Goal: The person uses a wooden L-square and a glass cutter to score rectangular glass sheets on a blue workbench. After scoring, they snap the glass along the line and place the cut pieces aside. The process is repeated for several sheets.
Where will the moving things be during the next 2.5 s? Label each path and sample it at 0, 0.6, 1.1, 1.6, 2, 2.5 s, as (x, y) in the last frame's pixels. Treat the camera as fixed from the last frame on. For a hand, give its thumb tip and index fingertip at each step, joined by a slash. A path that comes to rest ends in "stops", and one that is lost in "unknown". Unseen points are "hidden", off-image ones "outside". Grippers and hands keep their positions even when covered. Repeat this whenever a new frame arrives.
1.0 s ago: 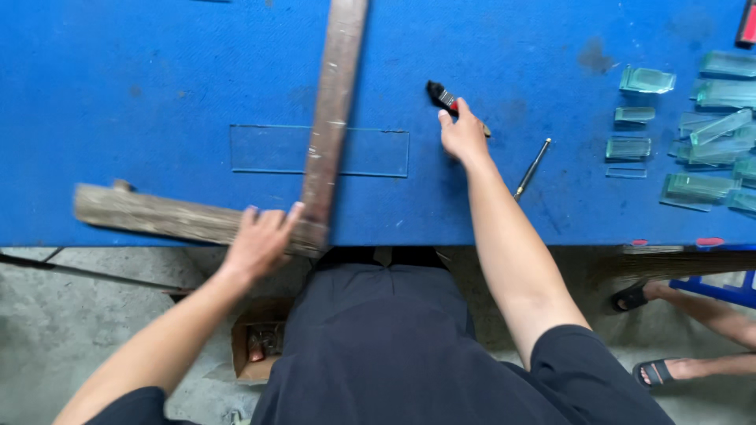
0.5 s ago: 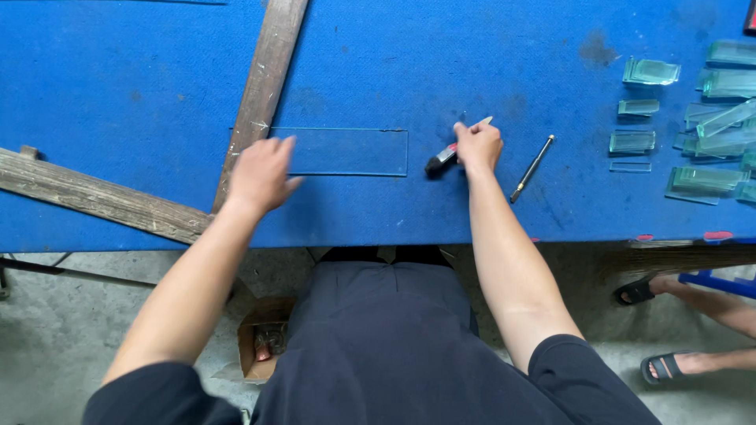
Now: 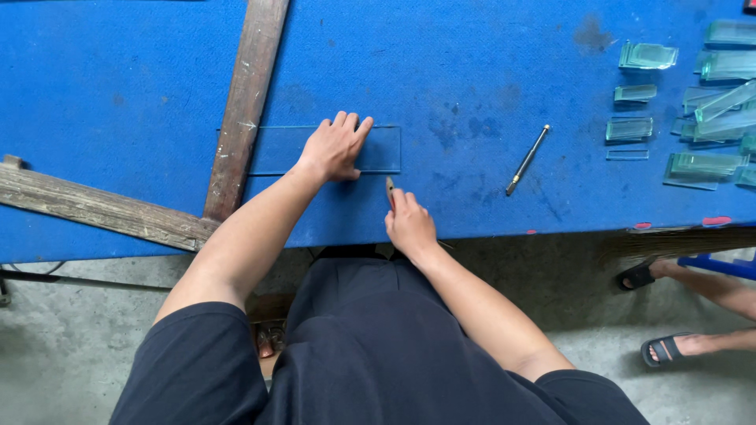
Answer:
narrow glass strip: hidden hidden hidden (393, 140) (394, 142) (615, 145)
left hand: (355, 176)/(369, 119) (358, 174)/(367, 113) (367, 123)/(342, 90) (367, 121)/(342, 89) (336, 113)/(306, 80) (239, 143)/(191, 127)
right hand: (394, 214)/(393, 194) (382, 201)/(391, 187) (402, 123)/(420, 107) (393, 146)/(400, 105) (402, 170)/(382, 114) (586, 151)/(668, 125)

